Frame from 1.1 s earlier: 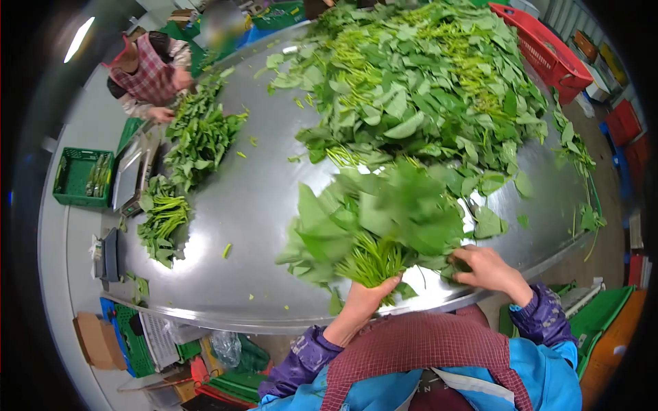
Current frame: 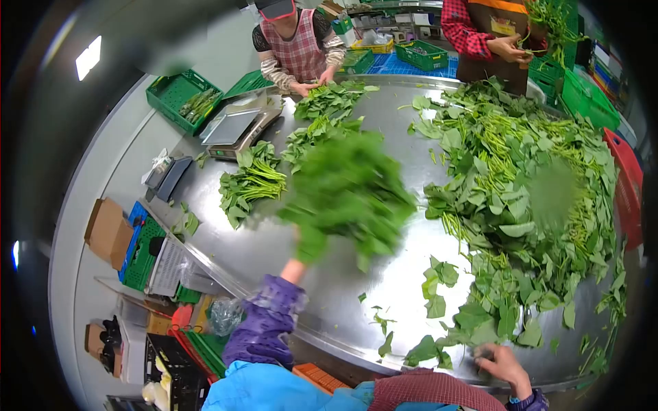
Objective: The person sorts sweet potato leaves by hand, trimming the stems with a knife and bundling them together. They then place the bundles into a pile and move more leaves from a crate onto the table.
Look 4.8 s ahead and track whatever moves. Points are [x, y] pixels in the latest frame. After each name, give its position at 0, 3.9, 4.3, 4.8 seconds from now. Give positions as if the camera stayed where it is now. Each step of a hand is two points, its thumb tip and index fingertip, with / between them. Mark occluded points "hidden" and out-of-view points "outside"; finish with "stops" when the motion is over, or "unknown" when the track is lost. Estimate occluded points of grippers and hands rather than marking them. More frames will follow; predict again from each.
bunch of trimmed sweet potato leaves: [344, 195] [293, 176] stops
bunch of long-stemmed sweet potato leaves: hidden [616, 288] [479, 312] [493, 318]
left hand: [324, 227]/[324, 214] [310, 275]/[297, 268] [306, 275]/[295, 264] [490, 344]/[509, 300]

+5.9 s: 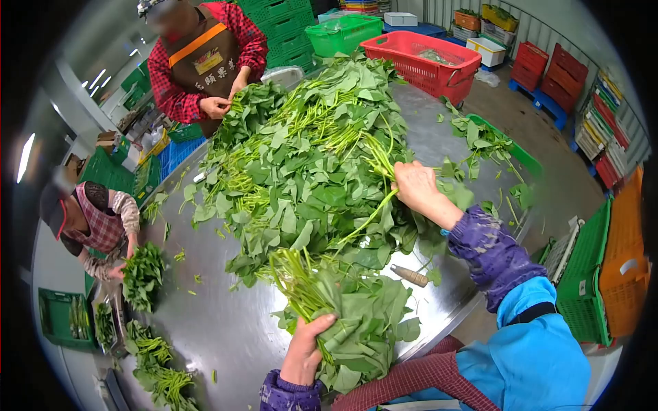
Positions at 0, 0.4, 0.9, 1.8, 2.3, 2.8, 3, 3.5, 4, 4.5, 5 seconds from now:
bunch of long-stemmed sweet potato leaves: [339, 313] [341, 326] [334, 344] [314, 340] [332, 338] [308, 349] [288, 345] [291, 337] [314, 333] [323, 312] [323, 306]
knife with wooden handle: [405, 273] [405, 273] [405, 273] [363, 308] [349, 318] [388, 284] [377, 306] [401, 280] stops
left hand: [335, 317]/[332, 291] [322, 328]/[333, 315] [324, 338]/[332, 311] [299, 324]/[304, 316] [344, 341]/[342, 325] [322, 344]/[319, 332] [325, 338]/[311, 326] [274, 311]/[265, 297] [261, 323]/[246, 305] [335, 355]/[313, 325] [335, 354]/[311, 331]
right hand: [398, 186]/[400, 176] [368, 325]/[357, 295] [341, 331]/[339, 329] [386, 321]/[372, 301] [368, 313]/[367, 304] [405, 293]/[401, 290] [374, 313]/[368, 305] [340, 355]/[324, 277] [335, 325]/[317, 309] [327, 328]/[324, 300] [336, 323]/[329, 314]

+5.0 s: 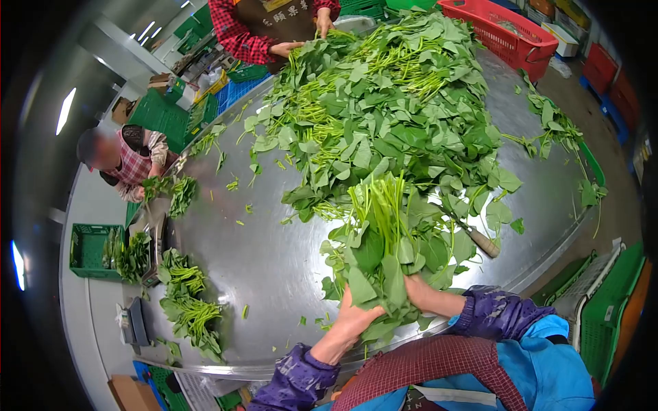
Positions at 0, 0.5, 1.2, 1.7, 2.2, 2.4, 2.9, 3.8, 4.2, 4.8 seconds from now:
bunch of long-stemmed sweet potato leaves: [382, 252] [334, 282] [323, 302] [324, 292] [332, 291] [338, 292] [348, 299] [341, 298] [340, 289] [350, 302]
left hand: [385, 306]/[365, 277] [290, 304]/[294, 265] [275, 318]/[282, 295] [286, 317]/[288, 289] [303, 320]/[294, 289] [312, 321]/[302, 288] [313, 329]/[308, 295] [313, 325]/[306, 308] [321, 322]/[312, 304] [311, 330]/[315, 298]
right hand: [392, 272]/[385, 262] [404, 298]/[401, 278] [417, 271]/[412, 261] [404, 272]/[397, 257] [392, 277]/[396, 237] [387, 299]/[371, 266] [417, 239]/[406, 206] [434, 208]/[432, 202] [372, 310]/[365, 307] [363, 263]/[361, 248]

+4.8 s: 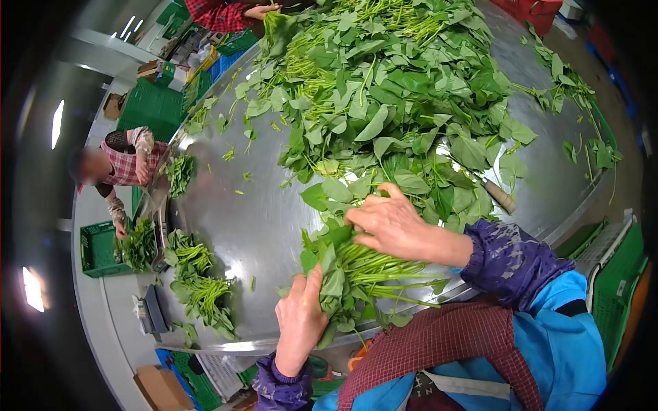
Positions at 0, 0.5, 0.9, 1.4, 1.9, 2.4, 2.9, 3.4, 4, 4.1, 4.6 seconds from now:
bunch of long-stemmed sweet potato leaves: [355, 269] [314, 271] [325, 278] [311, 283] [322, 288] [324, 299] [337, 285] [339, 289] [324, 293] [323, 295] [361, 261]
left hand: [314, 302]/[316, 267] [310, 308]/[304, 288] [315, 316]/[309, 295] [310, 319]/[309, 299] [316, 320]/[321, 302] [312, 326]/[322, 309] [318, 324]/[312, 297] [328, 324]/[309, 304] [316, 323]/[311, 294] [317, 322]/[316, 295] [359, 309]/[339, 289]
right hand: [365, 225]/[362, 208] [418, 192]/[410, 166] [382, 204]/[378, 198] [407, 219]/[396, 176] [367, 198]/[365, 194] [390, 174]/[388, 174] [425, 172]/[411, 150] [356, 280]/[354, 272] [425, 253]/[408, 210] [404, 279]/[381, 224] [355, 270]/[366, 174]

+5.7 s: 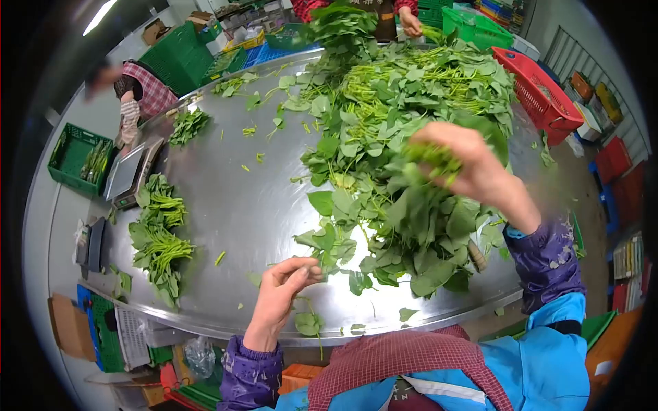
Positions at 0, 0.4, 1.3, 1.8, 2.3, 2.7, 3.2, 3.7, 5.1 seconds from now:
bunch of long-stemmed sweet potato leaves: [432, 211] [329, 248] [336, 258] [337, 255] [340, 260] [341, 260] [340, 258] [334, 252] [331, 259]
left hand: [310, 271]/[315, 258] [324, 278]/[347, 275] [339, 289]/[354, 281] [373, 293]/[371, 278] [357, 284]/[373, 275] [360, 283]/[376, 278] [370, 293]/[380, 286] [367, 290]/[375, 288] [362, 286]/[370, 280]
right hand: [419, 175]/[411, 159] [364, 307]/[344, 307] [374, 266]/[358, 276] [362, 266]/[370, 245] [393, 275]/[391, 270] [387, 264]/[383, 260] [391, 253]/[385, 249] [385, 285]/[379, 282] [386, 307]/[382, 308]

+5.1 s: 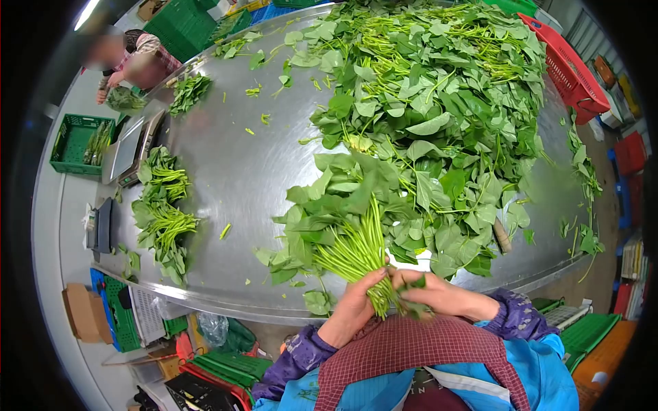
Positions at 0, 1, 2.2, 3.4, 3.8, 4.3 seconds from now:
bunch of long-stemmed sweet potato leaves: [344, 234] [344, 225] [385, 229] [369, 232] [365, 230] [369, 226]
left hand: [378, 268]/[387, 259] [277, 232]/[278, 216] [380, 263]/[379, 260] [395, 273]/[403, 265] [401, 278]/[398, 261] [376, 259]/[391, 258]
right hand: [404, 299]/[399, 298] [428, 255]/[426, 241] [409, 237]/[381, 244] [410, 239]/[418, 232] [388, 248]/[397, 241] [408, 282]/[406, 275]

